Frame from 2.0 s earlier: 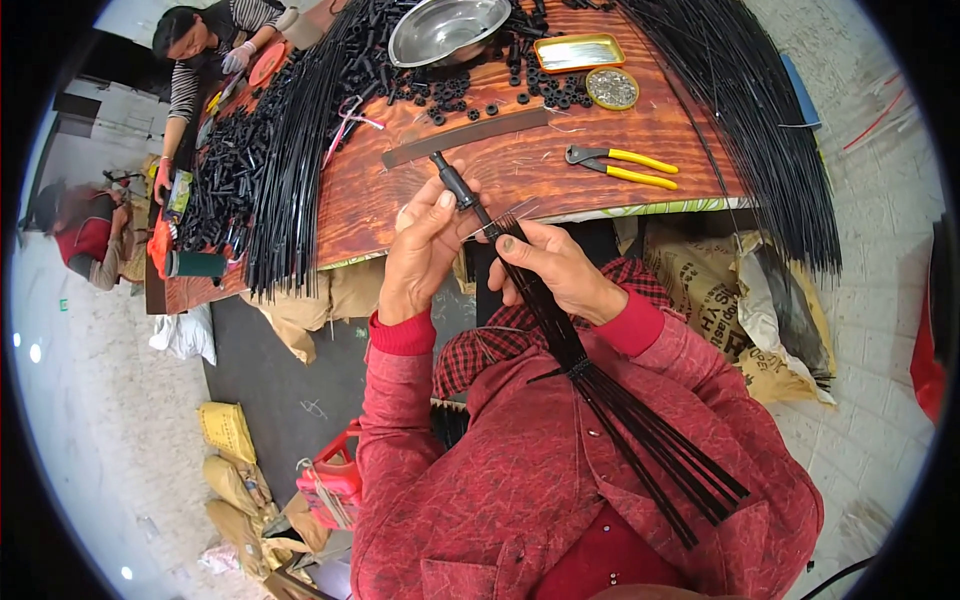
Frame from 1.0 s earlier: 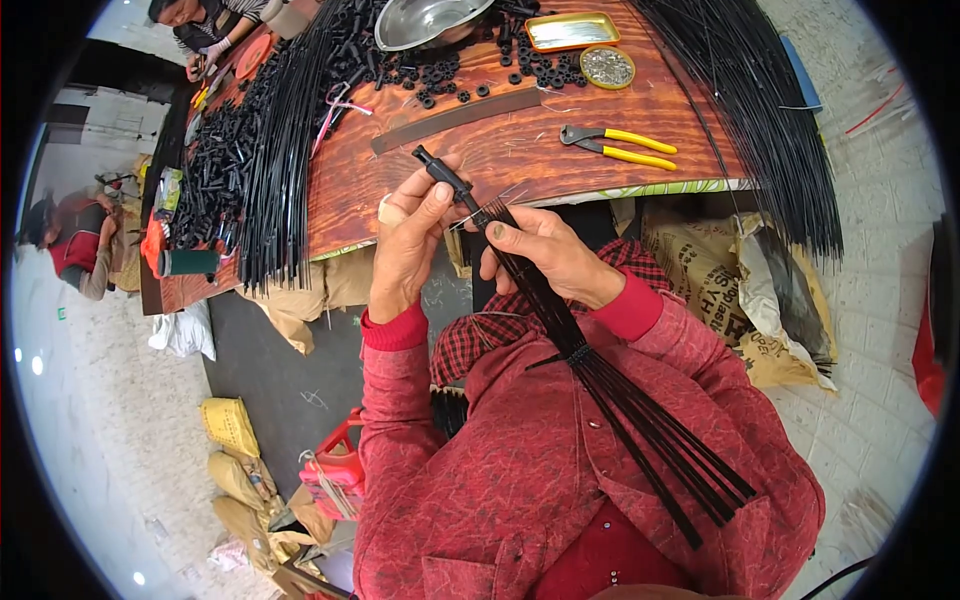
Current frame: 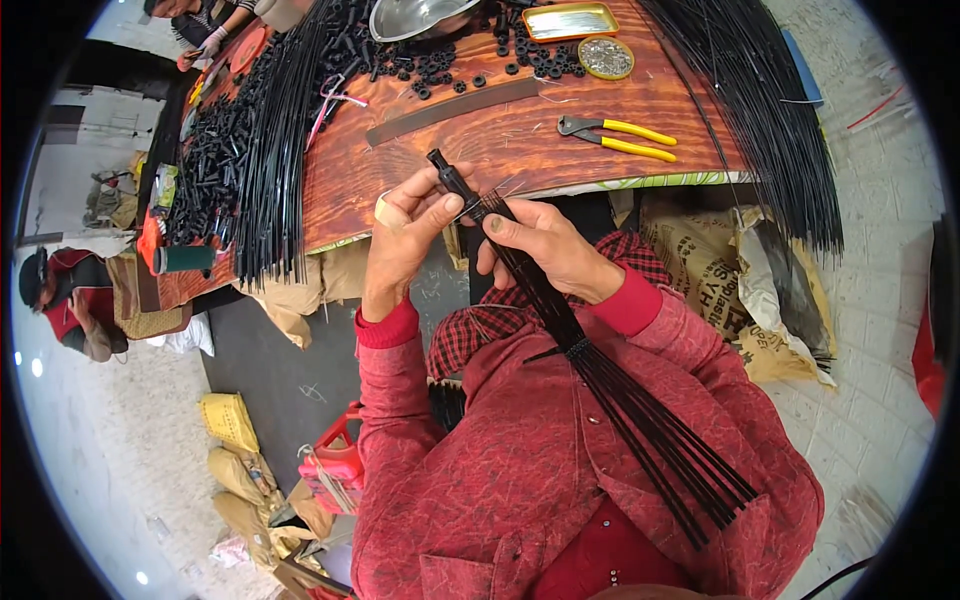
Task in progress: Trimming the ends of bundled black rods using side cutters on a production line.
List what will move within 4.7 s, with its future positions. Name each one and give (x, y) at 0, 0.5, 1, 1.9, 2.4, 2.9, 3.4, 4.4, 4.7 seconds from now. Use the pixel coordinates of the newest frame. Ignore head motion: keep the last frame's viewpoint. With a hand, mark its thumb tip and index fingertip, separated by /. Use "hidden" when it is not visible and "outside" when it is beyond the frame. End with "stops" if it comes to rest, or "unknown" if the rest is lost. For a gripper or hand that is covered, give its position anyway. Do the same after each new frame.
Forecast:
bundle of black rods with wired plastic hub: (555, 312) (553, 313) (555, 315) (557, 313) (545, 304) (537, 195) (470, 227) (440, 238) (460, 263)
left hand: (461, 197)/(463, 166) (446, 215)/(449, 175) (441, 244)/(447, 183) (451, 239)/(456, 182) (441, 221)/(447, 186) (515, 271)/(460, 178) (434, 195)/(409, 157) (398, 207)/(390, 184) (398, 214)/(385, 183)
right hand: (489, 217)/(469, 225) (482, 224)/(469, 240) (487, 226)/(472, 242) (493, 227)/(479, 246) (475, 222)/(461, 235) (518, 140)/(511, 156) (439, 181)/(426, 173) (444, 220)/(454, 209) (443, 227)/(455, 232)

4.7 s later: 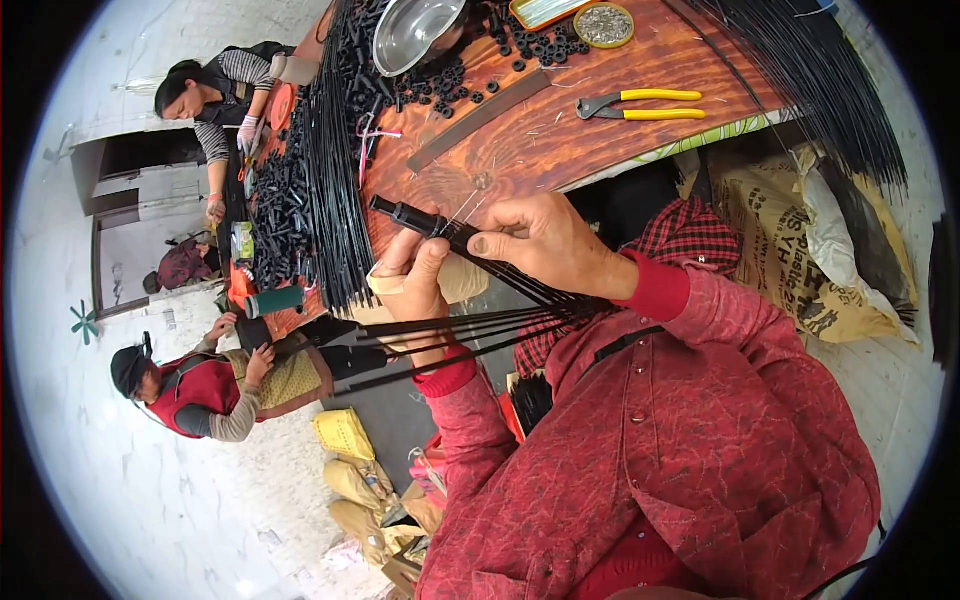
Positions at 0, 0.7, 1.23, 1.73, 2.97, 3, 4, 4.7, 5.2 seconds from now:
bundle of black rods with wired plastic hub: (502, 273) (493, 266) (496, 263) (498, 256) (496, 237) (496, 238) (495, 246) stops
left hand: (436, 241)/(422, 213) (433, 243)/(415, 214) (425, 237)/(420, 205) (438, 223)/(427, 187) (441, 246)/(419, 195) (436, 263)/(417, 200) (438, 215)/(425, 193) (442, 214)/(422, 190) (444, 212)/(432, 185)
right hand: (475, 246)/(492, 245) (467, 247)/(481, 245) (462, 238)/(485, 249) (469, 236)/(485, 240) (481, 214)/(494, 219) (481, 214)/(494, 217) (471, 220)/(483, 218) stops

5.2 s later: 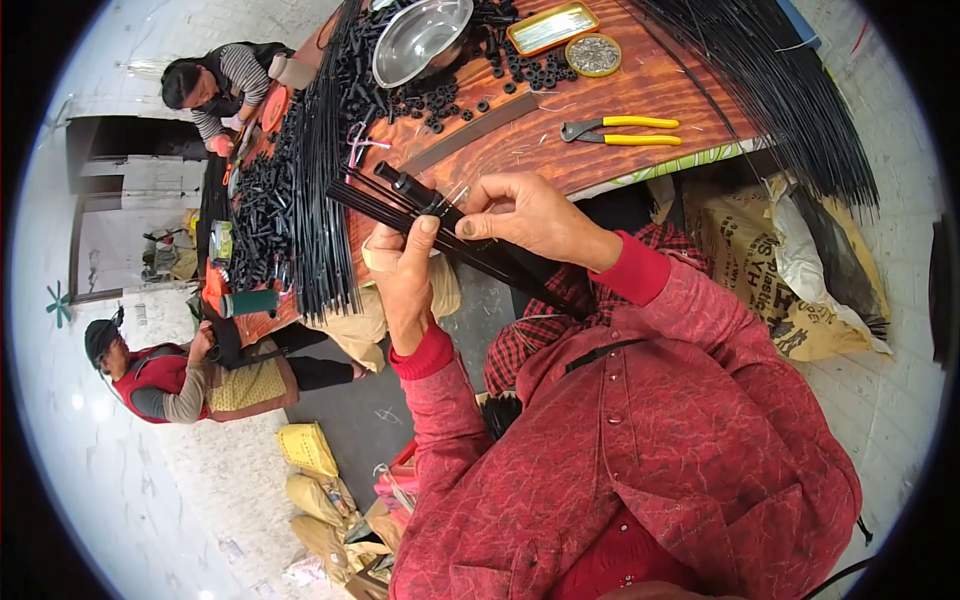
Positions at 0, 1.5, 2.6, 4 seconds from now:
right hand: (462, 228)/(470, 224) (475, 216)/(483, 213) (459, 222)/(477, 210) (461, 223)/(473, 199)

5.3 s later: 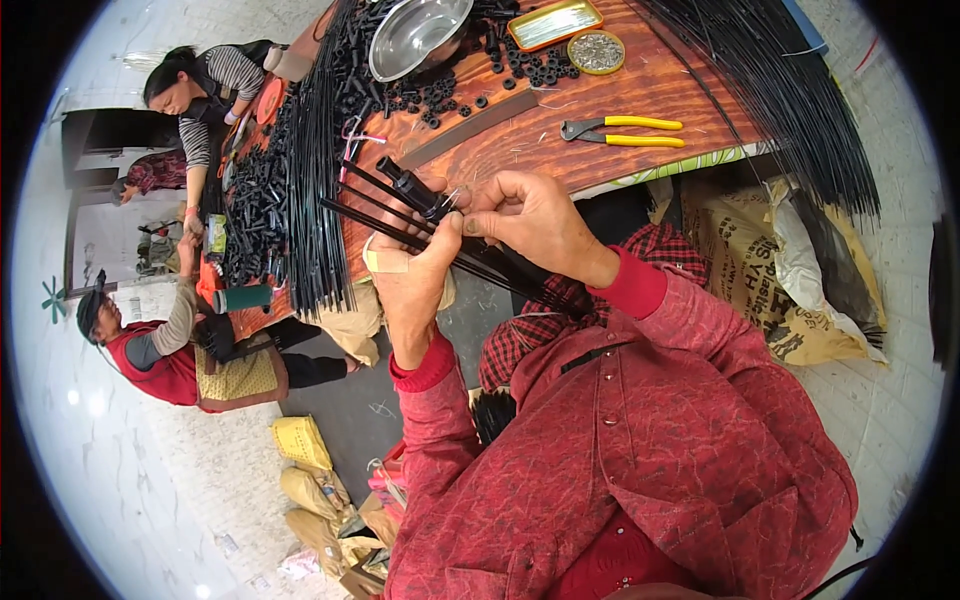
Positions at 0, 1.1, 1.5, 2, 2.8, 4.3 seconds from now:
bundle of black rods with wired plastic hub: (480, 258) (461, 257) (461, 260) (472, 260) (481, 257) (482, 253)
left hand: (457, 209)/(439, 182) (442, 225)/(418, 192) (447, 224)/(420, 193) (458, 234)/(433, 194) (467, 232)/(441, 193) (470, 219)/(444, 190)
right hand: (469, 225)/(482, 217) (474, 242)/(449, 220) (473, 249)/(450, 216) (481, 238)/(465, 222) (477, 219)/(487, 219) (482, 210)/(484, 200)

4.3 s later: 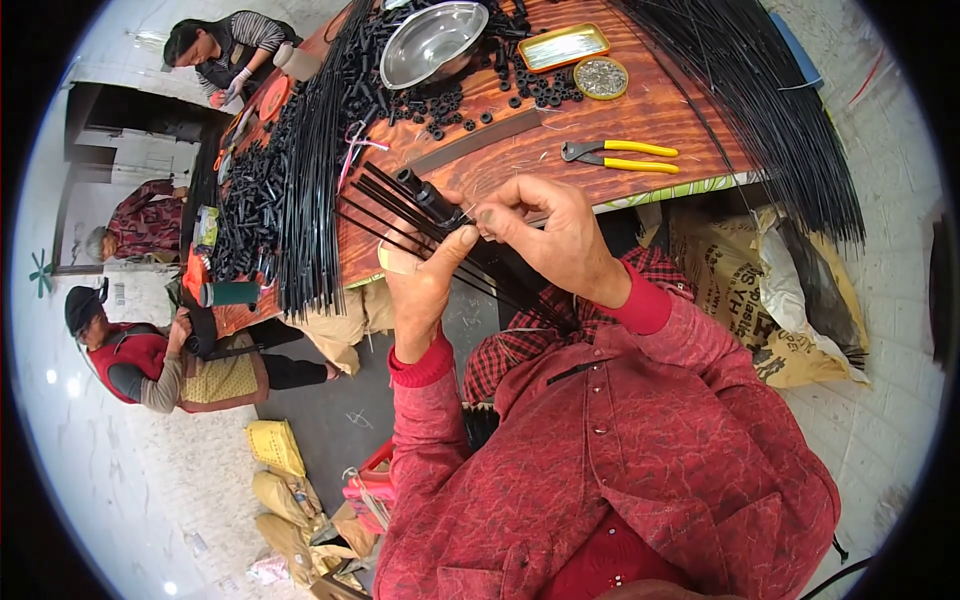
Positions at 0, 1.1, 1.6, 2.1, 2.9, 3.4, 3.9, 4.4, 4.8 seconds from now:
yellow-handled side cutters: (615, 154) (615, 154) (615, 154) (614, 152) (539, 183) (546, 177) (559, 195) (567, 230) (551, 211)
left hand: (474, 227)/(450, 197) (478, 225)/(455, 198) (471, 226)/(448, 196) (472, 236)/(453, 207) (483, 231)/(468, 201) (485, 226)/(470, 192) (489, 232)/(475, 194) (494, 244)/(482, 209) (491, 238)/(475, 201)
right hand: (486, 219)/(488, 210) (484, 220)/(487, 205) (496, 202)/(497, 197) (628, 164)/(637, 147) (592, 186)/(560, 167) (587, 180)/(575, 159) (564, 211)/(597, 188) (568, 249)/(605, 256) (583, 234)/(589, 183)

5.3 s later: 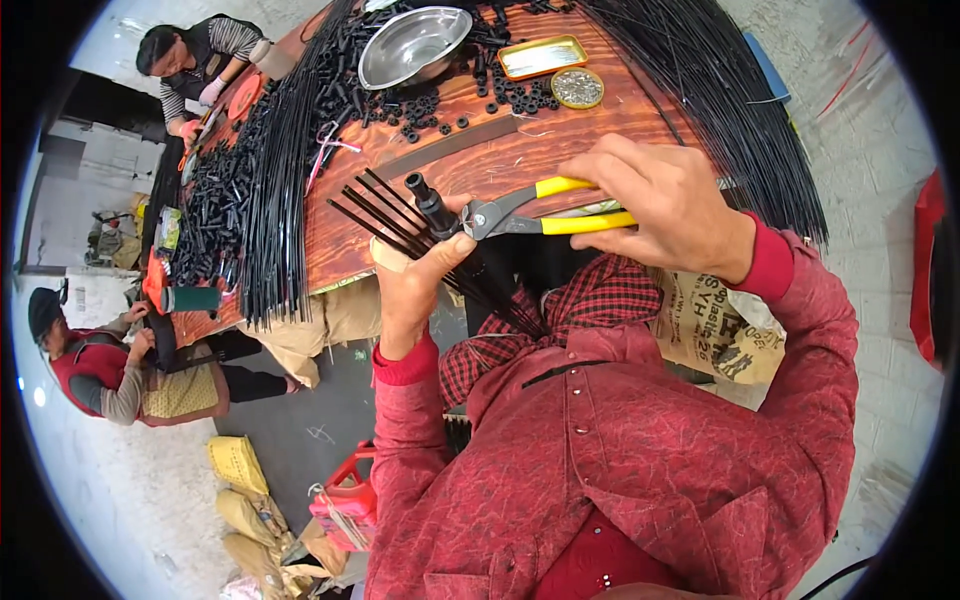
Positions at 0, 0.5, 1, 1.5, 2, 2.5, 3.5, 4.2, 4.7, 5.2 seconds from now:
yellow-handled side cutters: (540, 207) (536, 211) (547, 231) (549, 226) (535, 225) (529, 219) (536, 229) (538, 251) (542, 247) (533, 235)
left hand: (472, 241)/(453, 203) (471, 240)/(457, 204) (479, 249)/(465, 208) (466, 249)/(446, 194) (469, 245)/(449, 199) (473, 243)/(453, 199) (473, 249)/(457, 206) (466, 260)/(456, 214) (476, 261)/(464, 213) (471, 254)/(455, 209)
right hand: (580, 231)/(586, 179) (583, 245)/(576, 185) (581, 262)/(589, 244) (578, 244)/(557, 241) (578, 239)/(538, 220) (592, 214)/(536, 196) (568, 254)/(566, 233) (579, 248)/(587, 234) (579, 235)/(598, 285) (572, 265)/(561, 218)

